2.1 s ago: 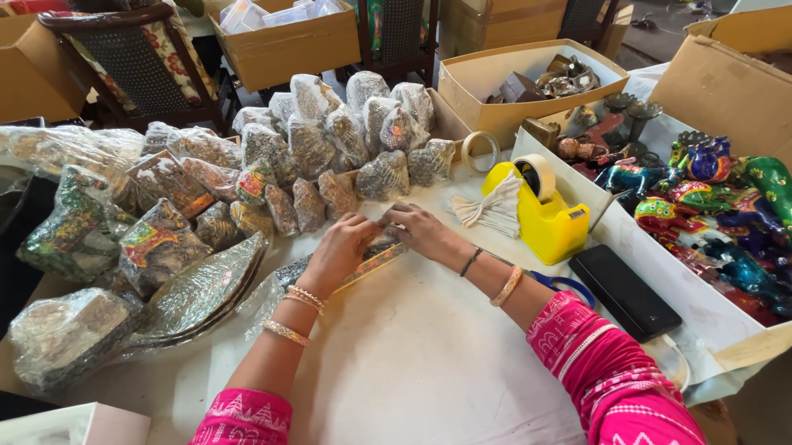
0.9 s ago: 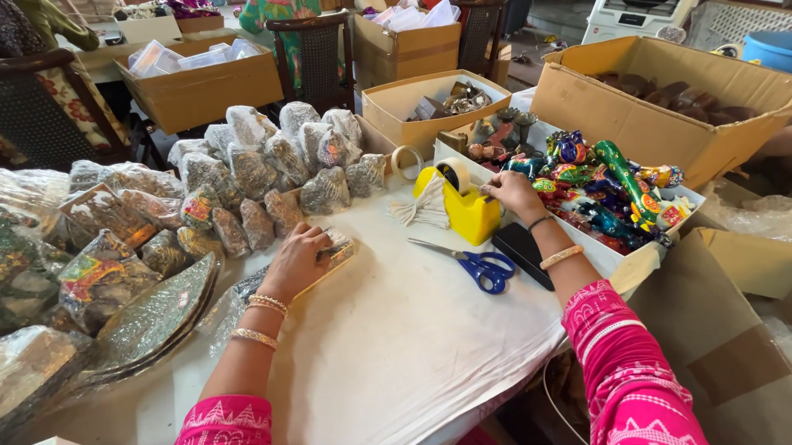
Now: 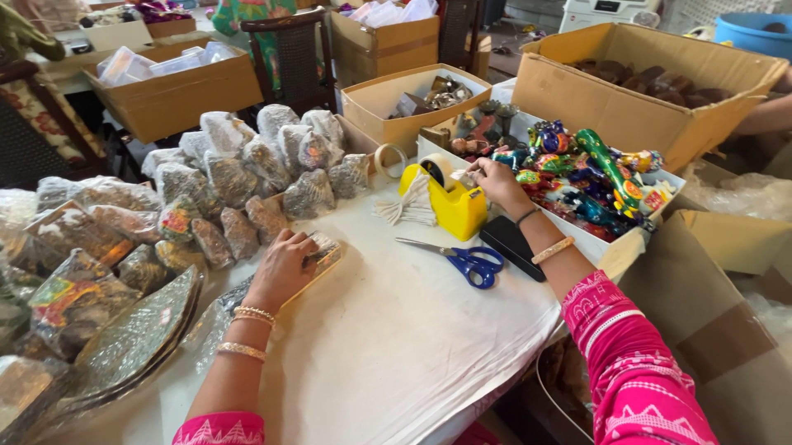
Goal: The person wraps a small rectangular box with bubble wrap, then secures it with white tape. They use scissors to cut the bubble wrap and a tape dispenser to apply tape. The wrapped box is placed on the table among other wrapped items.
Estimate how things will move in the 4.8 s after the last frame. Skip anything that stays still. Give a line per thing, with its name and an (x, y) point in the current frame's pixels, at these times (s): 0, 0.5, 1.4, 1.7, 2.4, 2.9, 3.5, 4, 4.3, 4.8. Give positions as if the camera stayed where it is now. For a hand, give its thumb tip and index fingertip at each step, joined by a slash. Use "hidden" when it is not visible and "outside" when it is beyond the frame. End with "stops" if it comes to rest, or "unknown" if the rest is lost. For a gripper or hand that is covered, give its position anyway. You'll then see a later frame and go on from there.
strip of clear tape: (463, 176) (479, 191) (485, 193) (491, 200) (323, 228) hidden hidden hidden hidden hidden
left hand: (310, 262)/(316, 250) (311, 262)/(315, 250) (311, 255)/(312, 249) (309, 254)/(308, 250) (308, 252)/(305, 254) (306, 251)/(303, 251) (305, 247)/(301, 243) (308, 253)/(310, 247) (297, 247)/(301, 244) (303, 240)/(295, 233)
right hand: (470, 173)/(470, 170) (486, 191)/(488, 182) (486, 198)/(486, 198) (488, 204)/(493, 201) (322, 231)/(329, 227) (313, 243)/(317, 235) (313, 249)/(314, 234) (318, 252)/(309, 243) (325, 251)/(312, 242) (322, 239)/(315, 237)

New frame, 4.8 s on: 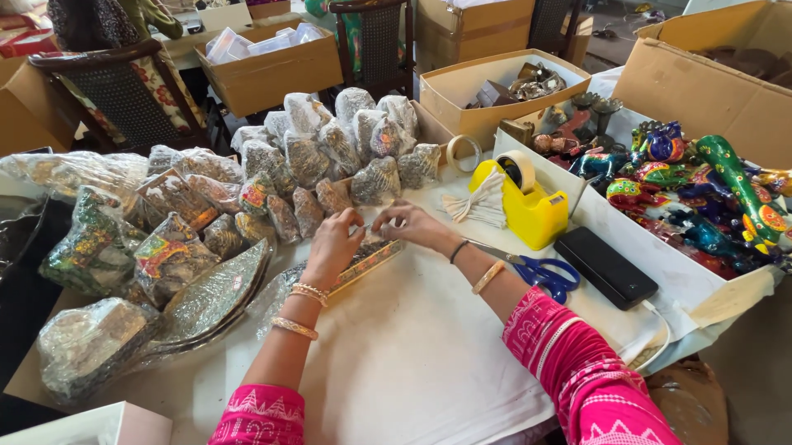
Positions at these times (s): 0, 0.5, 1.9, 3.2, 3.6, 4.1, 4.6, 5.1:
bubble-wrapped rectangular box: (349, 261) (345, 260) (354, 259) (374, 242) stops
left hand: (363, 229)/(357, 221) (375, 240)/(354, 232) (384, 249)/(359, 243) (336, 257)/(323, 239) (328, 280)/(328, 237) (318, 257)/(313, 234) (315, 256)/(322, 242) (314, 281)/(308, 272)
right hand: (382, 231)/(375, 228) (380, 235)/(377, 207) (390, 256)/(375, 228) (415, 236)/(413, 215) (386, 226)/(386, 201) (326, 268)/(316, 242) (325, 289)/(316, 261) (319, 278)/(314, 257)

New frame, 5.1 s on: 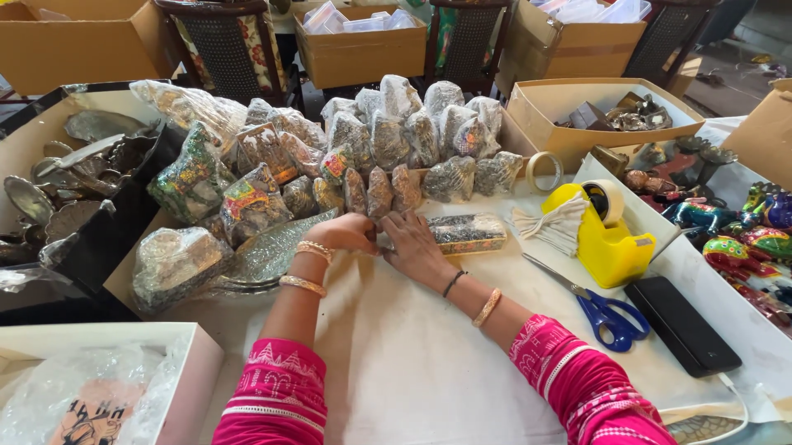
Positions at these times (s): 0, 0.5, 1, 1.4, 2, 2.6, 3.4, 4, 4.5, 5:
bubble-wrapped rectangular box: (445, 235) (444, 233) (446, 233) (447, 231) (462, 232) (476, 239) (469, 242) (465, 240) (471, 238) (476, 236)
left hand: (374, 254)/(369, 244) (374, 244)/(370, 230) (388, 227)/(386, 221) (382, 210)/(386, 202) (411, 249)/(413, 222) (433, 251)/(433, 241) (436, 245)/(429, 228) (409, 259)/(411, 244) (425, 256)/(431, 244) (429, 252)/(431, 246)
right hand: (384, 252)/(384, 231) (384, 250)/(387, 221) (388, 241)/(393, 211) (386, 241)/(396, 218) (420, 241)/(417, 235) (445, 248)/(442, 237) (442, 257)/(440, 228) (441, 258)/(435, 229) (453, 261)/(441, 242) (446, 268)/(439, 245)

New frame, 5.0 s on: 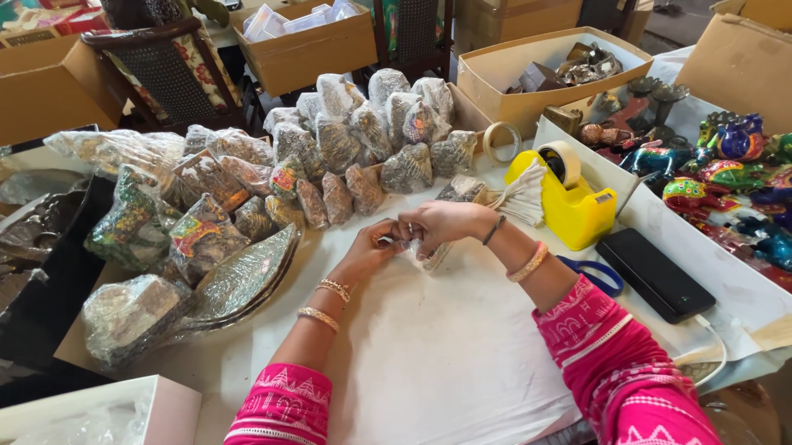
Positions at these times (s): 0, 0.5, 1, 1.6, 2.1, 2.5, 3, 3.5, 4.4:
bubble-wrapped rectangular box: (447, 222) (447, 224) (449, 222) (445, 225) (444, 224) (449, 226) (448, 225) (452, 229) (400, 220)
left hand: (403, 248)/(405, 241) (407, 261)/(408, 240) (417, 250)/(414, 231) (405, 255)/(412, 242) (411, 248)/(410, 240) (413, 248)/(412, 241) (413, 248)/(412, 243) (422, 250)/(418, 239) (381, 204)/(367, 170)
right hand: (421, 262)/(411, 240) (416, 249)/(419, 238) (419, 248)/(418, 226) (420, 247)/(408, 231) (416, 249)/(406, 231) (422, 253)/(408, 234) (422, 254)/(411, 234) (432, 255)/(411, 215) (387, 209)/(378, 158)

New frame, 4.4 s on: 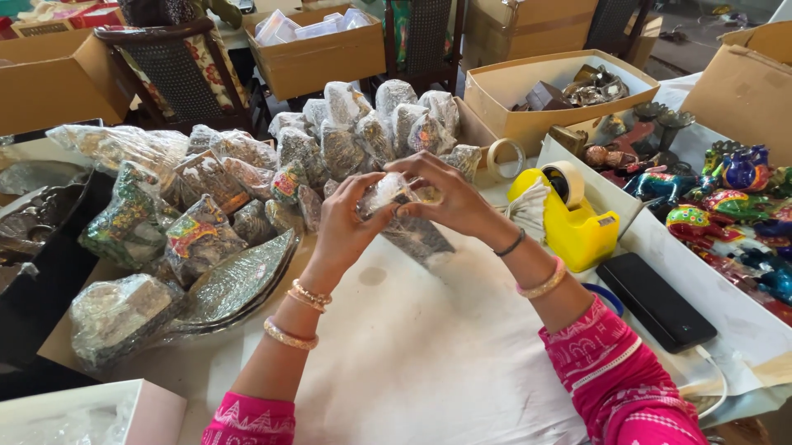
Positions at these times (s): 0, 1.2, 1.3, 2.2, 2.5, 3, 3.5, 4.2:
bubble-wrapped rectangular box: (411, 225) (396, 243) stops
left hand: (393, 209)/(381, 174) (388, 204)/(379, 184) (389, 204)/(378, 183) (384, 208)/(383, 195) (382, 205)/(384, 195) (384, 212)/(379, 185) (393, 223)/(381, 176) (390, 219)/(377, 174)
right hand: (399, 214)/(393, 162) (397, 213)/(391, 184) (398, 213)/(390, 182) (399, 211)/(390, 193) (395, 196)/(408, 195) (395, 210)/(380, 179) (390, 212)/(384, 180) (388, 210)/(381, 178)

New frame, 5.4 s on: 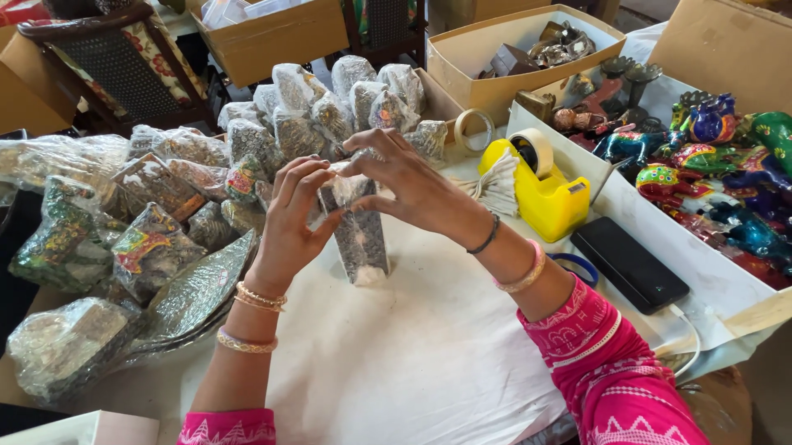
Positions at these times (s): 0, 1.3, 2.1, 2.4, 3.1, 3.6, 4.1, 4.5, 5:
left hand: (343, 211)/(330, 172) (341, 212)/(333, 175) (348, 213)/(343, 187) (348, 212)/(333, 176) (348, 212)/(336, 185) (331, 207)/(328, 178) (341, 204)/(340, 182) (337, 210)/(335, 193) (333, 213)/(330, 187)
right hand: (354, 208)/(346, 174) (368, 194)/(349, 168) (383, 193)/(362, 184) (378, 193)/(360, 179) (381, 191)/(350, 181) (375, 192)/(353, 178) (374, 192)/(352, 181) (379, 194)/(355, 181) (368, 194)/(348, 178)

